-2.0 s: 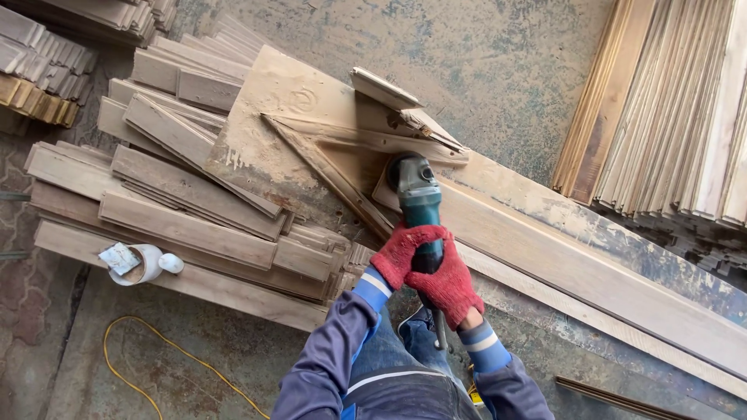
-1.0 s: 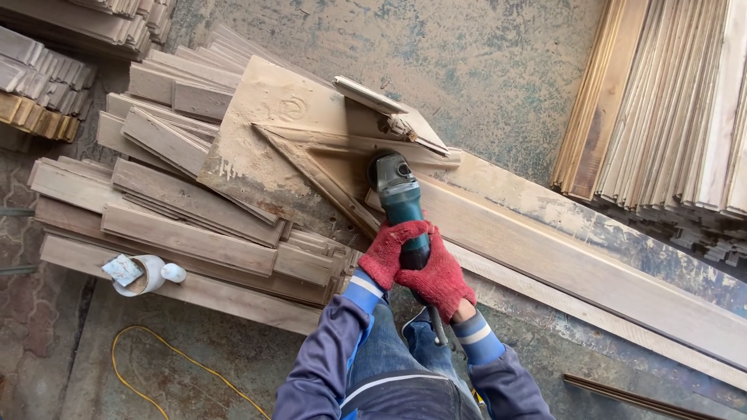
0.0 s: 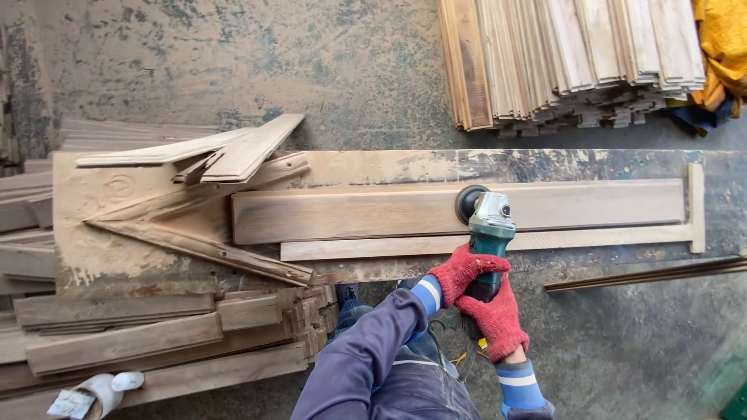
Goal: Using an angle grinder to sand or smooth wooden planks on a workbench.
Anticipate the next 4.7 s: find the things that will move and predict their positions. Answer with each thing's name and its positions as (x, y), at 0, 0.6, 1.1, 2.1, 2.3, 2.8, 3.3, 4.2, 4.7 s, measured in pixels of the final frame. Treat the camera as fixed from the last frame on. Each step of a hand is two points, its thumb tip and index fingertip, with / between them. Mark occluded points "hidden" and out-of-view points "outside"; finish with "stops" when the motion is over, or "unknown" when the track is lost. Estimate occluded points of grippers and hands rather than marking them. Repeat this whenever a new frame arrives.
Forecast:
teal and silver angle grinder: (488, 238) (330, 227) (431, 234) (490, 234) (484, 234) (352, 236) (409, 249) (396, 245) (407, 242)
left hand: (502, 265)/(500, 255) (360, 238)/(358, 233) (456, 262)/(452, 245) (511, 250)/(500, 242) (517, 252)/(497, 242) (385, 240)/(381, 230) (431, 258)/(424, 249) (424, 251)/(420, 245) (435, 252)/(430, 243)
right hand: (460, 303)/(484, 271) (325, 298)/(356, 243) (407, 293)/(441, 253) (472, 296)/(498, 253) (468, 295)/(496, 254) (358, 302)/(377, 261) (391, 314)/(417, 267) (386, 312)/(410, 257) (399, 311)/(422, 255)

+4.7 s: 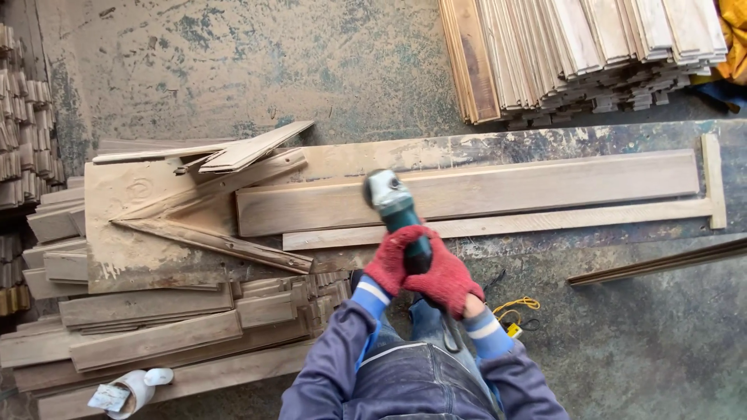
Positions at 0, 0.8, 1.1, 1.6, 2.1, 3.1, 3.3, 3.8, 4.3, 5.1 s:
teal and silver angle grinder: (398, 217) (369, 211) (340, 211) (527, 203) (504, 200) (295, 223) (274, 225) (287, 228) (333, 218) (294, 227)
left hand: (426, 224)/(423, 217) (397, 215)/(395, 213) (365, 215)/(373, 213) (549, 219)/(540, 214) (528, 209)/(511, 209) (316, 223)/(320, 220) (294, 222)/(300, 220) (312, 228)/(316, 224) (354, 222)/(356, 217) (324, 249)/(320, 230)
right hand: (392, 282)/(415, 229) (368, 277)/(391, 222) (356, 273)/(372, 234) (500, 258)/(527, 224) (482, 258)/(509, 226) (294, 289)/(316, 225) (286, 287)/(303, 226) (280, 294)/(303, 230) (310, 287)/(341, 234) (292, 294)/(314, 233)

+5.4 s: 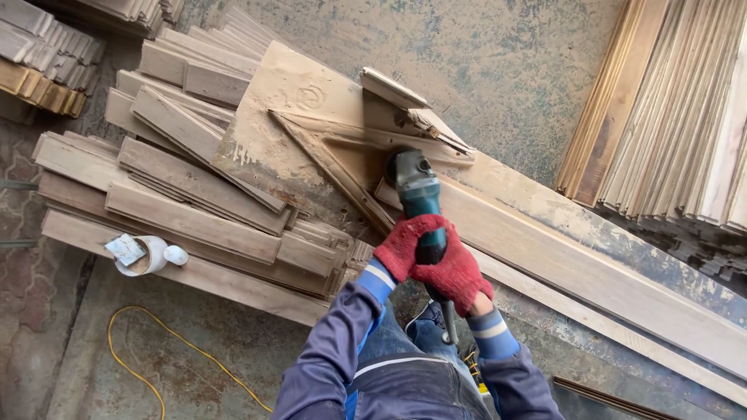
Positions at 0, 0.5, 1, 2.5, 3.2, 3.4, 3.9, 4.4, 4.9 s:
teal and silver angle grinder: (420, 203) (419, 202) (429, 207) (470, 227) (586, 311) (567, 291) (454, 228) (423, 213) (413, 206)
left hand: (445, 215)/(436, 210) (444, 214)/(436, 209) (455, 224)/(448, 217) (492, 251)/(489, 243) (601, 345)/(594, 333) (584, 322)/(579, 311) (476, 248)/(469, 239) (449, 228)/(442, 219) (441, 222)/(433, 213)
right hand: (398, 270)/(440, 219) (401, 266)/(437, 219) (405, 273)/(444, 226) (443, 294)/(476, 250) (532, 361)/(560, 343) (523, 346)/(549, 322) (418, 283)/(461, 241) (397, 274)/(437, 229) (395, 272)/(434, 226)

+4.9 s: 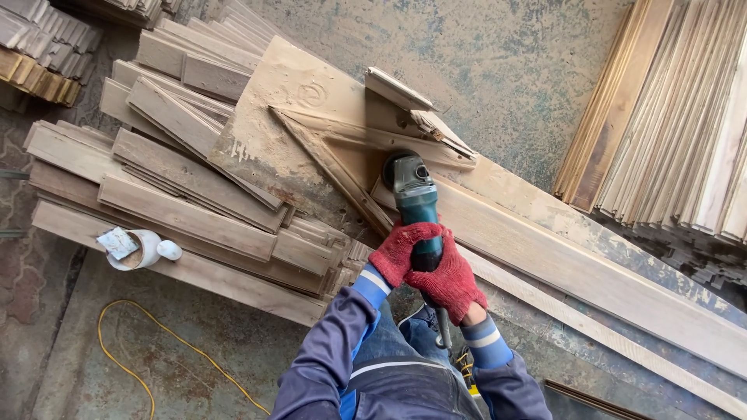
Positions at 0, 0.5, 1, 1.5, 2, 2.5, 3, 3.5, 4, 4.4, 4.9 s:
teal and silver angle grinder: (417, 209) (428, 214) (431, 215) (462, 228) (554, 279) (453, 228) (428, 223) (416, 222) (421, 215) (412, 221) (418, 224)
left hand: (445, 225)/(435, 215) (453, 231)/(445, 222) (452, 231)/(445, 219) (481, 249)/(478, 241) (572, 312)/(566, 297) (472, 254)/(470, 241) (455, 240)/(448, 226) (451, 238)/(439, 228) (438, 240)/(440, 228) (436, 241)/(432, 228) (448, 241)/(439, 228)
right hand: (398, 276)/(437, 229) (402, 281)/(442, 233) (403, 278)/(440, 231) (434, 296)/(469, 247) (514, 339)/(540, 317) (431, 297)/(456, 251) (399, 291)/(439, 241) (393, 291)/(430, 240) (412, 287)/(430, 238) (400, 291)/(421, 242) (394, 289)/(429, 246)

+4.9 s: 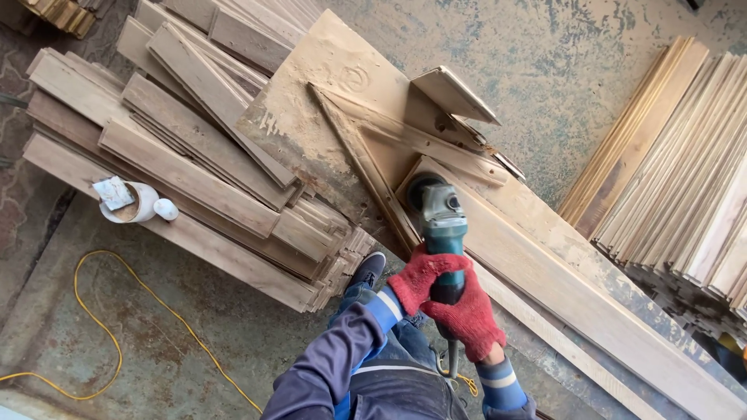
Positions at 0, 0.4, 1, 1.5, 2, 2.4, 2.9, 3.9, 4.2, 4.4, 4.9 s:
teal and silver angle grinder: (442, 236) (469, 233) (452, 241) (539, 300) (440, 214) (509, 272) (496, 277) (479, 268) (438, 218) (490, 241) (589, 344)
left hand: (470, 259)/(460, 244) (489, 260)/(484, 245) (471, 273)/(470, 259) (552, 331)/(545, 316) (470, 230)/(456, 222) (527, 298)/(520, 287) (511, 306)/(508, 291) (494, 297)/(490, 288) (455, 236)/(454, 233) (504, 259)/(504, 257) (596, 364)/(579, 353)
right hand: (410, 298)/(449, 260) (427, 297)/(460, 264) (429, 311)/(458, 267) (491, 352)/(517, 332) (417, 278)/(461, 231) (475, 334)/(500, 294) (462, 340)/(490, 300) (448, 334)/(479, 288) (429, 287)/(458, 237) (471, 300)/(495, 259) (550, 375)/(583, 361)

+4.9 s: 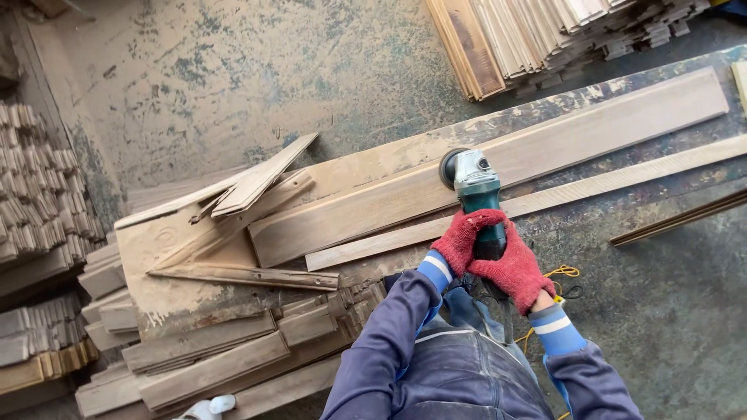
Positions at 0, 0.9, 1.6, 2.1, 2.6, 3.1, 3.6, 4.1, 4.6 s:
teal and silver angle grinder: (479, 202) (420, 219) (408, 236) (388, 243) (429, 230) (396, 226) (385, 221) (553, 185) (490, 191)
left hand: (496, 211)/(491, 210) (447, 224)/(443, 216) (441, 238)/(439, 233) (423, 243)/(420, 235) (457, 238)/(452, 232) (424, 225)/(417, 222) (415, 225)/(413, 216) (579, 198)/(562, 195) (544, 191)/(515, 191)
right hand: (462, 264)/(493, 216) (425, 282)/(437, 226) (416, 297)/(431, 242) (394, 305)/(410, 245) (425, 295)/(445, 238) (398, 293)/(416, 232) (400, 282)/(410, 227) (540, 241)/(565, 200) (495, 252)/(507, 200)

